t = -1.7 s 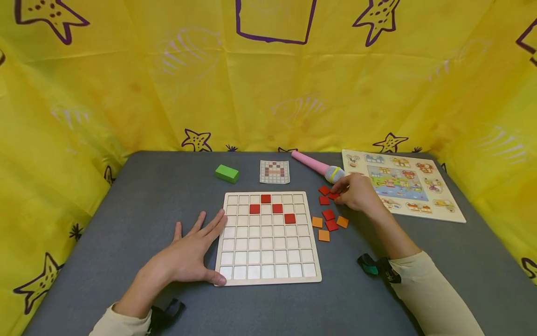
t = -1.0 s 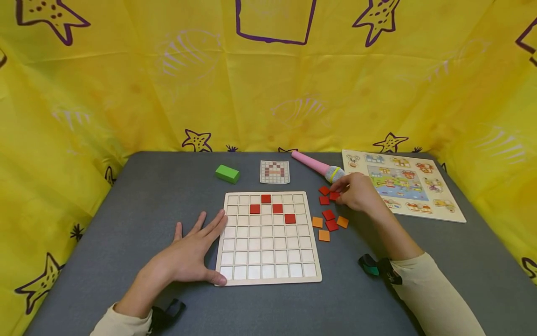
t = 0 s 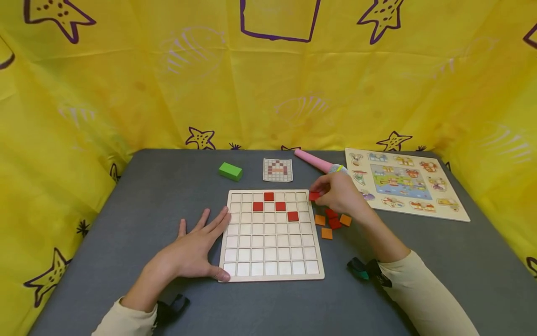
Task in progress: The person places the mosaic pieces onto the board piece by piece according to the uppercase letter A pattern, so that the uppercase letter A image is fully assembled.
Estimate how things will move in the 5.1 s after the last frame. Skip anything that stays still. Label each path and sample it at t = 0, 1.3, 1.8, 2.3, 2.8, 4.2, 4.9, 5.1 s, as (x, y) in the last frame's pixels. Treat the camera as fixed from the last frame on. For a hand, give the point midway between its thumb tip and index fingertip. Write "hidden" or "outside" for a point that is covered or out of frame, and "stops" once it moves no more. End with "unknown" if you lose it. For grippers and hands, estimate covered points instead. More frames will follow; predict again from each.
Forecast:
red square mosaic tile: (315, 196) (260, 210) (249, 214) (246, 216) stops
right hand: (312, 198) (258, 213) (245, 218) (242, 219) (242, 221) (300, 209) (330, 212) (332, 213)

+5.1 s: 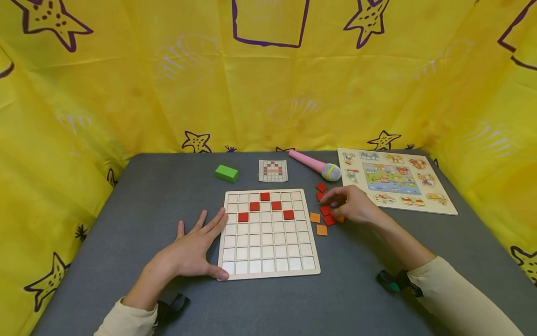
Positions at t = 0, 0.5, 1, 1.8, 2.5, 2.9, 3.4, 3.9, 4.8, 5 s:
red square mosaic tile: (326, 210) (325, 211) (326, 210) (317, 209) (301, 212) (294, 213) (291, 217) (290, 221) stops
right hand: (325, 210) (327, 211) (325, 211) (314, 210) (296, 215) (292, 216) (288, 221) (288, 224) stops

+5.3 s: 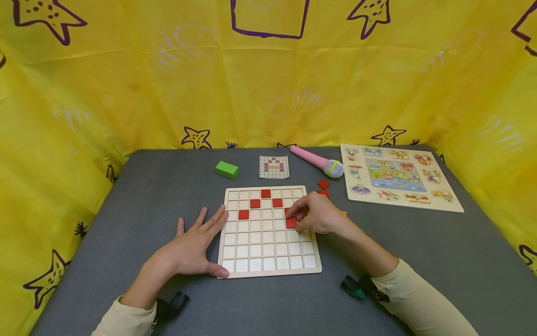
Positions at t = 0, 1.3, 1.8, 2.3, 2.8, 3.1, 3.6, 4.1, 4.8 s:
red square mosaic tile: (324, 193) (324, 193) (324, 193) (324, 193) (323, 193) (322, 193) (322, 194) (320, 194) (307, 198)
right hand: (291, 226) (305, 209) (316, 200) (323, 193) (321, 195) (320, 196) (320, 196) (318, 195) (303, 199)

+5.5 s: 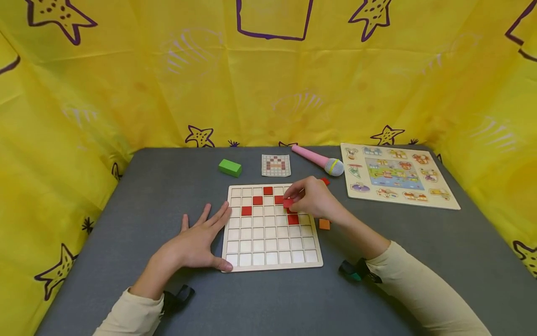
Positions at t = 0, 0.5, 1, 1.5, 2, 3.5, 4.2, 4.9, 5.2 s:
red square mosaic tile: (288, 203) (274, 209) (259, 215) (250, 218) (246, 221) stops
right hand: (284, 206) (271, 212) (258, 218) (247, 222) (242, 224) (271, 203) (307, 188) (320, 184) (320, 185)

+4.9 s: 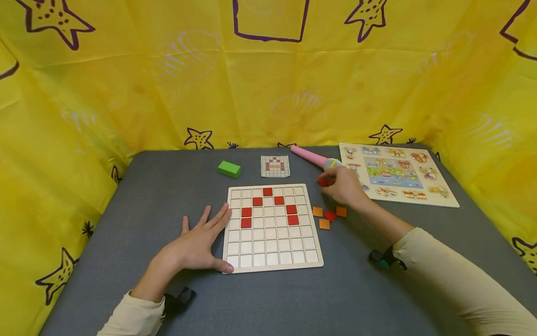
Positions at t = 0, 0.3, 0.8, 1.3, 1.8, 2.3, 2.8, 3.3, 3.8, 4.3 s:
red square mosaic tile: (323, 182) (323, 182) (322, 184) (320, 188) (319, 190) (314, 196) (310, 208) (304, 220) (299, 227) (295, 230)
right hand: (319, 184) (320, 185) (319, 186) (319, 188) (318, 190) (313, 197) (308, 210) (303, 223) (298, 231) (294, 234)

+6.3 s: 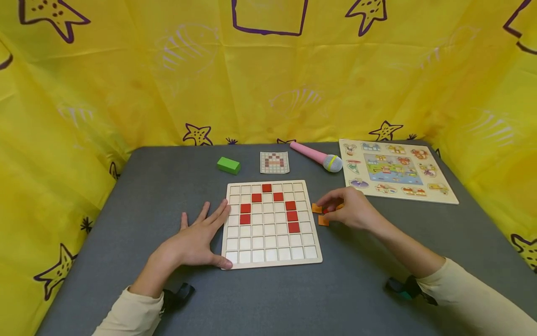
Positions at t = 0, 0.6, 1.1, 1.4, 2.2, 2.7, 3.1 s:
red square mosaic tile: (328, 211) (330, 212) (330, 214) (330, 214) (328, 210) (319, 212) (310, 216)
right hand: (319, 214) (328, 214) (327, 215) (327, 216) (325, 212) (316, 213) (305, 218)

